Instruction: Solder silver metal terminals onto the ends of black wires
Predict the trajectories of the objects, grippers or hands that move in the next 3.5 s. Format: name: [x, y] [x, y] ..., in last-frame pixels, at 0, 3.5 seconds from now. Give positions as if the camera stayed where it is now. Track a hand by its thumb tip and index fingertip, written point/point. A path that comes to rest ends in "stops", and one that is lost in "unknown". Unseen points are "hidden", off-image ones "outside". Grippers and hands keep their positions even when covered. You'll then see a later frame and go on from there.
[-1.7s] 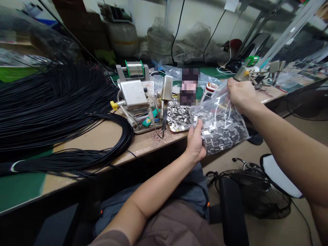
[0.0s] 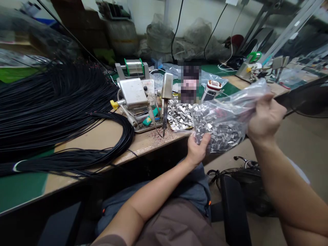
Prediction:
clear plastic bag of silver terminals: [225, 122] [204, 71]
left hand: [209, 133]/[206, 129] [161, 172]/[165, 189]
right hand: [264, 90]/[244, 102] [183, 164]/[182, 147]

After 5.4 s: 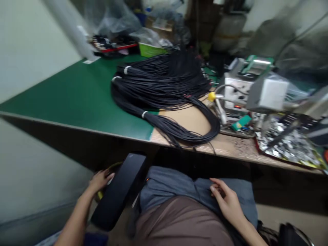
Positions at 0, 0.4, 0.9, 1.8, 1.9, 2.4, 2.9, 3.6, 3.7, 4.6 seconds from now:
tied bundle of black wires with red tips: [177, 133] [177, 133] [168, 123] [162, 125] [165, 129] [189, 137] [219, 152] [212, 164] [209, 163] [208, 159]
right hand: [214, 187]/[211, 181] [212, 183]/[207, 180] [209, 164]/[203, 158] [230, 136]/[215, 132] [223, 117]/[207, 124] [237, 108]/[230, 123] [236, 160]/[230, 156] [235, 174]/[228, 160] [236, 173]/[229, 153] [273, 168]/[273, 171]

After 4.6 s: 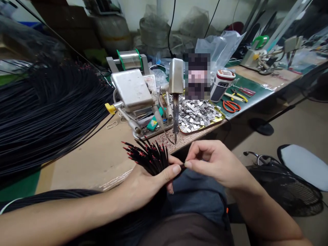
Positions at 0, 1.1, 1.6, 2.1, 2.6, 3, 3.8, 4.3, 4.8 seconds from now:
tied bundle of black wires with red tips: [146, 188] [152, 183] stops
left hand: [182, 167]/[180, 173] [178, 156]/[175, 151] [176, 153]/[172, 148] [174, 151]/[172, 149] [175, 151]/[171, 148] [176, 151]/[171, 147] [175, 152]/[172, 148] [177, 153]/[175, 150] [177, 152]/[172, 148]
right hand: [184, 166]/[187, 165] [206, 116]/[205, 114] [181, 141]/[186, 137] [178, 145]/[181, 140] [178, 144]/[181, 140] [177, 145]/[180, 141] [178, 145]/[181, 141] [177, 146]/[182, 143] [177, 147]/[183, 145]

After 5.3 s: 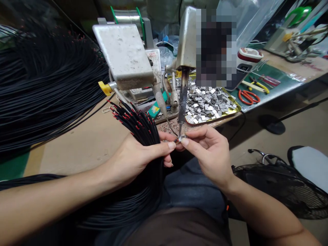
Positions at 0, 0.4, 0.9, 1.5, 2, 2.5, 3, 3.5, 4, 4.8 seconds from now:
tied bundle of black wires with red tips: [148, 180] [147, 180] [150, 187] [153, 195] [150, 189] [149, 190] [149, 188] [149, 186] [147, 180] [147, 180]
silver metal terminal: hidden hidden hidden hidden hidden hidden hidden [197, 121] [203, 122] [183, 134]
left hand: [181, 145]/[176, 142] [179, 145]/[175, 142] [183, 150]/[180, 150] [188, 171]/[179, 188] [186, 161]/[178, 160] [186, 162]/[179, 172] [185, 158]/[182, 149] [182, 155]/[179, 145] [177, 147]/[173, 139] [177, 148]/[174, 140]
right hand: [181, 140]/[188, 138] [180, 142]/[188, 140] [183, 147]/[191, 142] [174, 160]/[178, 158] [180, 151]/[182, 149] [179, 157]/[190, 159] [201, 119]/[194, 117] [198, 122]/[198, 120] [202, 120]/[204, 118] [182, 137]/[186, 133]

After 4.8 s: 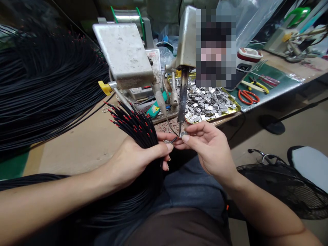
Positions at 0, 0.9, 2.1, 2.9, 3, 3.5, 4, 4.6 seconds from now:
tied bundle of black wires with red tips: [147, 180] [146, 179] [147, 179] [147, 179] [147, 179] [147, 180] [151, 186] [150, 196]
silver metal terminal: [183, 134] [183, 134] [181, 138] [181, 138] [181, 138] [181, 139] [184, 142] hidden
left hand: [177, 147]/[174, 140] [174, 148]/[171, 140] [177, 149]/[174, 141] [179, 149]/[175, 140] [179, 149]/[175, 141] [179, 149]/[175, 141] [184, 151]/[178, 149] [186, 165]/[181, 184]
right hand: [181, 136]/[186, 132] [182, 136]/[186, 132] [180, 138]/[187, 136] [181, 139]/[188, 136] [181, 139]/[188, 137] [181, 140]/[188, 137] [184, 148]/[189, 139] [174, 155]/[180, 158]

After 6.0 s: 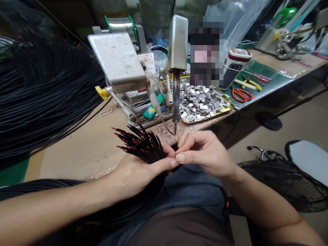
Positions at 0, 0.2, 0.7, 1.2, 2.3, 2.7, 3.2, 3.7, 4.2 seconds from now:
tied bundle of black wires with red tips: [148, 189] [147, 188] [146, 184] [146, 184] [146, 179] [145, 177] stops
silver metal terminal: hidden hidden hidden [207, 110] [181, 133] stops
left hand: [180, 159]/[174, 164] [179, 155]/[174, 153] [175, 151]/[174, 143] [176, 150]/[174, 144] [173, 146]/[172, 141] [173, 144]/[171, 140] stops
right hand: [176, 162]/[182, 157] [204, 118]/[204, 114] [212, 109]/[209, 110] [208, 111]/[208, 113] [180, 133]/[181, 132] [180, 133]/[180, 132] [178, 138]/[181, 131] stops

